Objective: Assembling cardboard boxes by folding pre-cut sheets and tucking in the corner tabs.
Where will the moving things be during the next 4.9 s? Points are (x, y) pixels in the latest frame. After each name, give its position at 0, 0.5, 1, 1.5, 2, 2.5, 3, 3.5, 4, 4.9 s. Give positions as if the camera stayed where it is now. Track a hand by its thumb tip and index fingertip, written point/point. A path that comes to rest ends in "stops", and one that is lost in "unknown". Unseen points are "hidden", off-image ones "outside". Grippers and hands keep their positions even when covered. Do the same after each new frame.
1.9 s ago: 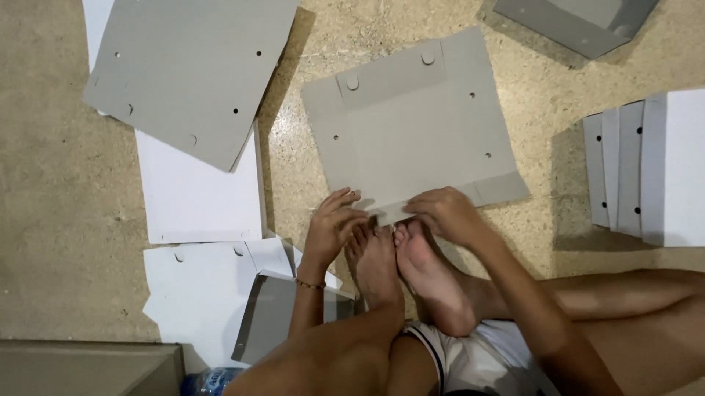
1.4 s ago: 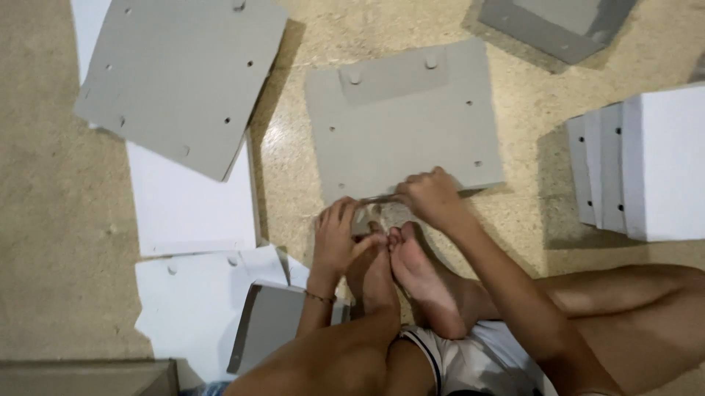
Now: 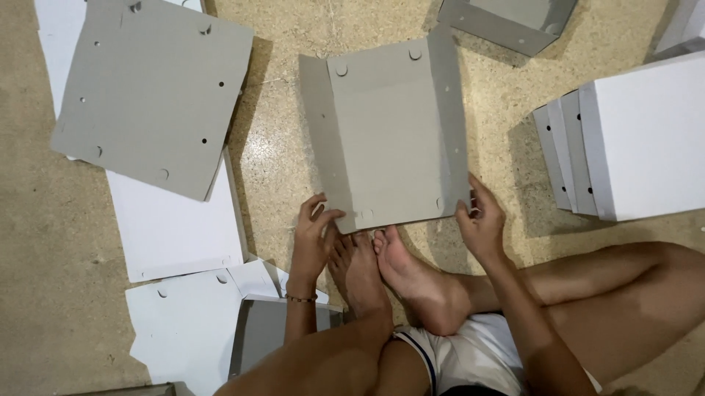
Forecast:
gray cardboard box tray: (386, 136) (394, 126) (392, 127) (359, 123) (352, 127) (376, 131) (366, 136) (359, 132) (359, 138) (359, 140)
left hand: (335, 221)/(345, 211) (366, 235)/(350, 191) (345, 197)/(353, 195) (375, 236)/(354, 184) (327, 205)/(317, 171) (408, 239)/(383, 168) (393, 227)/(399, 217) (386, 195)/(373, 224) (399, 200)/(378, 221) (404, 208)/(392, 203)
right hand: (464, 203)/(472, 176) (471, 198)/(496, 157) (442, 229)/(434, 214) (358, 224)/(357, 226) (442, 175)/(454, 170) (416, 215)/(430, 195) (431, 183)/(432, 187) (402, 207)/(413, 189) (397, 214)/(407, 193) (401, 247)/(416, 201)

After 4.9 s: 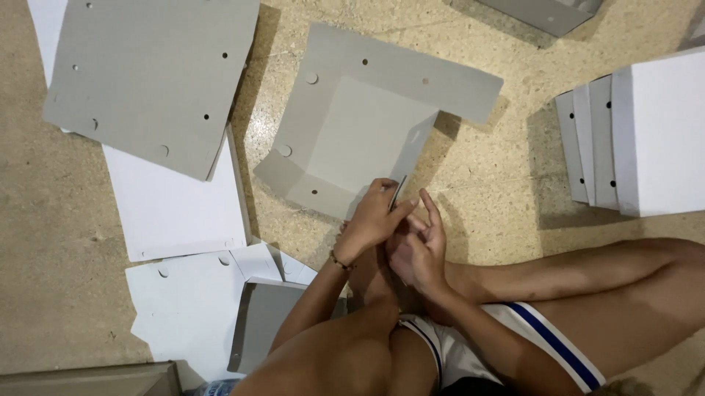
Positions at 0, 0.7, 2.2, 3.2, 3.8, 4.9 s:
gray cardboard box tray: (369, 126) (377, 126) (347, 144) (350, 145) (339, 141) (337, 145)
left hand: (413, 200)/(400, 194) (350, 218)/(361, 207) (407, 189)/(410, 180) (405, 205)/(423, 190) (406, 215)/(415, 190) (400, 206)/(408, 200)
right hand: (408, 240)/(426, 192) (470, 185)/(500, 170) (424, 195)/(428, 202) (415, 199)/(418, 209) (422, 213)/(417, 201) (417, 208)/(428, 195)

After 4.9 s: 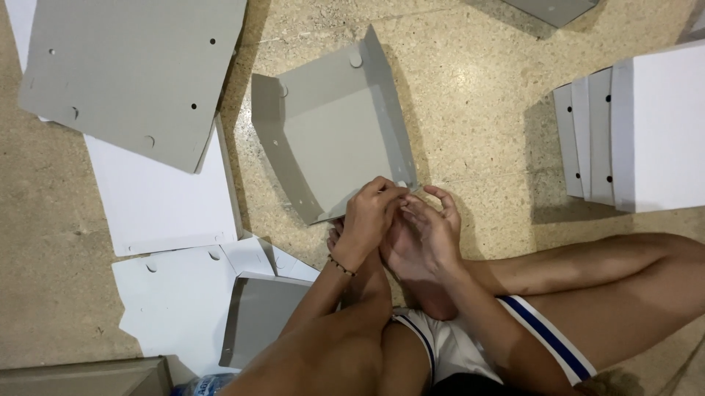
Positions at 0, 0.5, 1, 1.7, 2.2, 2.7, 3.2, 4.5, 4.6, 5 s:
gray cardboard box tray: (334, 134) (384, 105) (368, 106) (360, 118) (343, 116) (337, 119) (327, 118) (359, 146) (352, 155) (342, 159)
left hand: (399, 198)/(408, 192) (365, 192)/(366, 185) (418, 187)/(421, 179) (387, 187)/(384, 182) (394, 192)/(382, 173) (404, 198)/(387, 176) (389, 194)/(382, 177) (428, 183)/(391, 139) (430, 166)/(379, 105) (396, 159)/(395, 133)
right hand: (417, 201)/(428, 187) (455, 133)/(496, 116) (439, 169)/(437, 172) (425, 176)/(428, 180) (402, 178)/(405, 183) (400, 181)/(405, 186) (398, 183)/(406, 184) (437, 154)/(442, 125) (431, 160)/(434, 131) (421, 142)/(422, 135)

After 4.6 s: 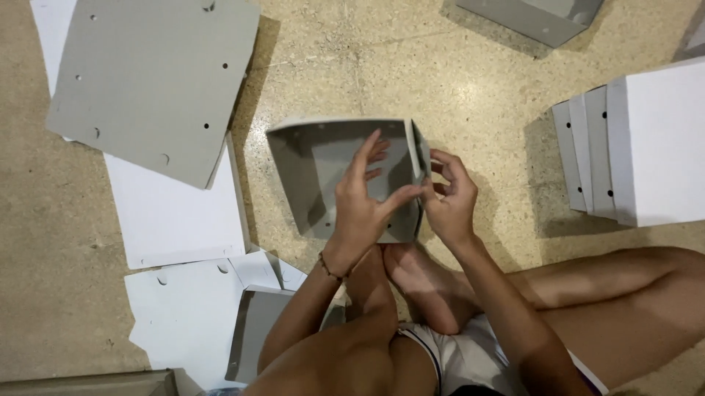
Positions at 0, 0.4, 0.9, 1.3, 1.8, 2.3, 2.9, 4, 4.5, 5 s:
gray cardboard box tray: (350, 176) (341, 180) (337, 180) (336, 181) (336, 183) (336, 183) (362, 130) (357, 128) (357, 128) (352, 122)
white and gray cardboard lid sheet: (176, 209) (176, 209) (176, 209) (176, 209) (176, 209) (176, 209) (176, 209) (176, 209) (147, 193) (160, 186)
left hand: (422, 187)/(375, 131) (391, 180)/(390, 156) (390, 182)/(389, 161) (394, 183)/(388, 161) (397, 182)/(389, 162) (400, 178)/(393, 160) (411, 196)/(411, 187) (220, 137)/(178, 123) (134, 200)/(75, 225) (145, 202)/(95, 225)
right hand: (425, 181)/(427, 154) (415, 165)/(415, 158) (412, 161)/(410, 158) (410, 162)/(406, 156) (410, 165)/(405, 156) (407, 166)/(408, 155) (433, 207)/(426, 187) (446, 221)/(454, 202) (482, 184)/(485, 172) (366, 201)/(363, 179)

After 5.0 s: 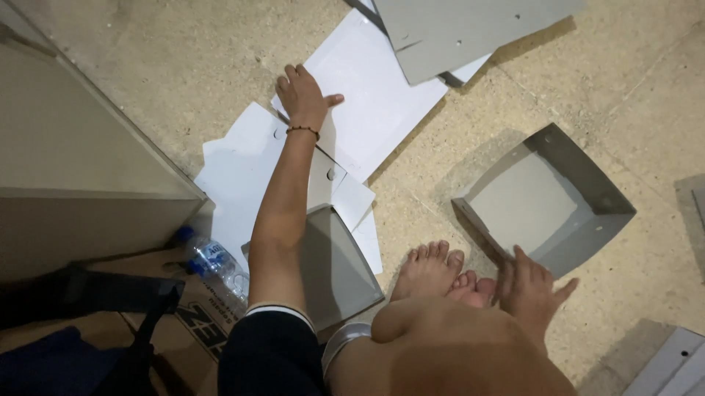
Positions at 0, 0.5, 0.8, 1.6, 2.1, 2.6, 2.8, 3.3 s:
gray cardboard box tray: (544, 206) (592, 245) (591, 250) (593, 251) (590, 256) (607, 257) (616, 257) (650, 258)
white and gray cardboard lid sheet: (361, 97) (356, 97) (357, 98) (359, 95) (318, 27) (603, 229) (606, 254) (555, 276)
white cardboard lid sheet: hidden hidden hidden hidden (320, 110) (303, 130) stops
left hand: (343, 95)/(299, 73) (339, 100)/(303, 73) (339, 102)/(299, 78) (340, 99)/(301, 65) (278, 30)/(263, 31) (569, 303)/(576, 292) (585, 365)/(589, 336) (628, 307)/(640, 277)
right hand: (503, 267)/(516, 250) (548, 305)/(554, 292) (551, 311)/(556, 299) (553, 314)/(557, 301) (555, 319)/(561, 307) (648, 342)/(662, 321) (661, 326)/(659, 322) (620, 323)/(658, 315)

